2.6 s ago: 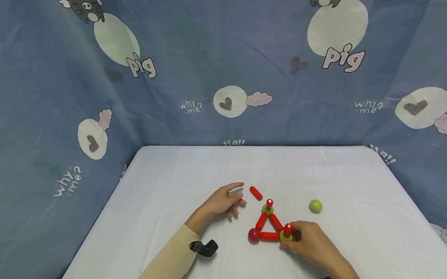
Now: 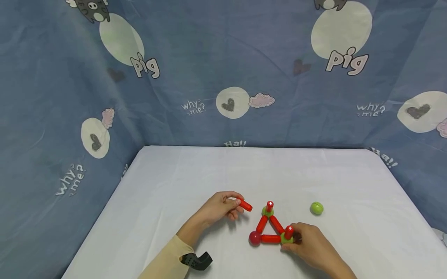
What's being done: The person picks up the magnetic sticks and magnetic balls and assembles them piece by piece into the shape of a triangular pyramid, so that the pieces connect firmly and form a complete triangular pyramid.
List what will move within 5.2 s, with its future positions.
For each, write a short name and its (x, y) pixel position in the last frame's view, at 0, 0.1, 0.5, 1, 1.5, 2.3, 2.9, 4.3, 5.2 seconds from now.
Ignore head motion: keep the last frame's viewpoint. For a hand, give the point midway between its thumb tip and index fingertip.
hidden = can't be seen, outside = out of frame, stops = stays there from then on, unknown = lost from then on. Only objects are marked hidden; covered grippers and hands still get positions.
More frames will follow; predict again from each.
red magnetic stick: (244, 205) (244, 205) (244, 213) (249, 220) (250, 224) (250, 225) (251, 226) (261, 228) (262, 229)
left hand: (237, 201) (237, 202) (236, 208) (241, 216) (243, 221) (244, 223) (247, 224) (256, 234) (256, 233)

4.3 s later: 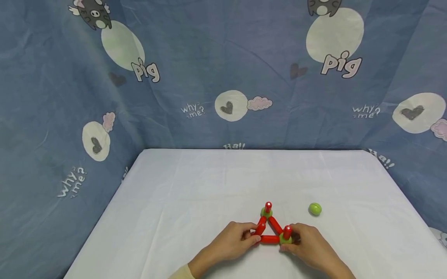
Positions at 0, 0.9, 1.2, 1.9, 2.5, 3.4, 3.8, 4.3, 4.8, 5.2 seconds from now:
red magnetic stick: (287, 232) (284, 230) (283, 230) (281, 227) stops
right hand: (273, 243) (273, 237) (272, 235) (271, 234) (270, 233) (271, 208) (260, 207) (261, 210) stops

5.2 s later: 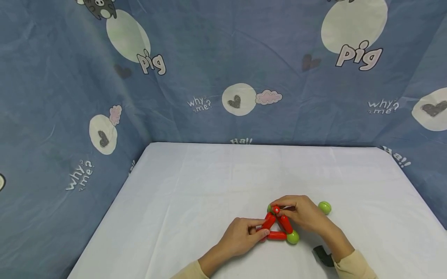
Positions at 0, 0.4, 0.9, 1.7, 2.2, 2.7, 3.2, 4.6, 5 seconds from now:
green magnetic ball: (325, 208) (325, 208) (325, 208) (325, 208) (325, 208) (325, 208) (324, 207) (319, 205) (311, 203)
right hand: (267, 209) (267, 209) (268, 209) (269, 208) (288, 197) (314, 194) (314, 204) (307, 204) (300, 202)

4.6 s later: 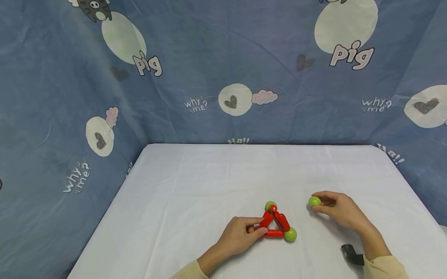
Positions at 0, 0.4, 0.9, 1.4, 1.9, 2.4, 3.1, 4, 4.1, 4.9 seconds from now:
green magnetic ball: (315, 202) (307, 201) (292, 202) (279, 207) (276, 208) (274, 209) (274, 210) stops
left hand: (260, 224) (261, 224) (261, 225) (261, 224) (261, 224) (261, 224) (261, 225) (260, 226) (260, 226) (259, 210)
right hand: (304, 202) (297, 200) (282, 200) (270, 205) (267, 208) (266, 209) (265, 211) (268, 214) (270, 216) (272, 222)

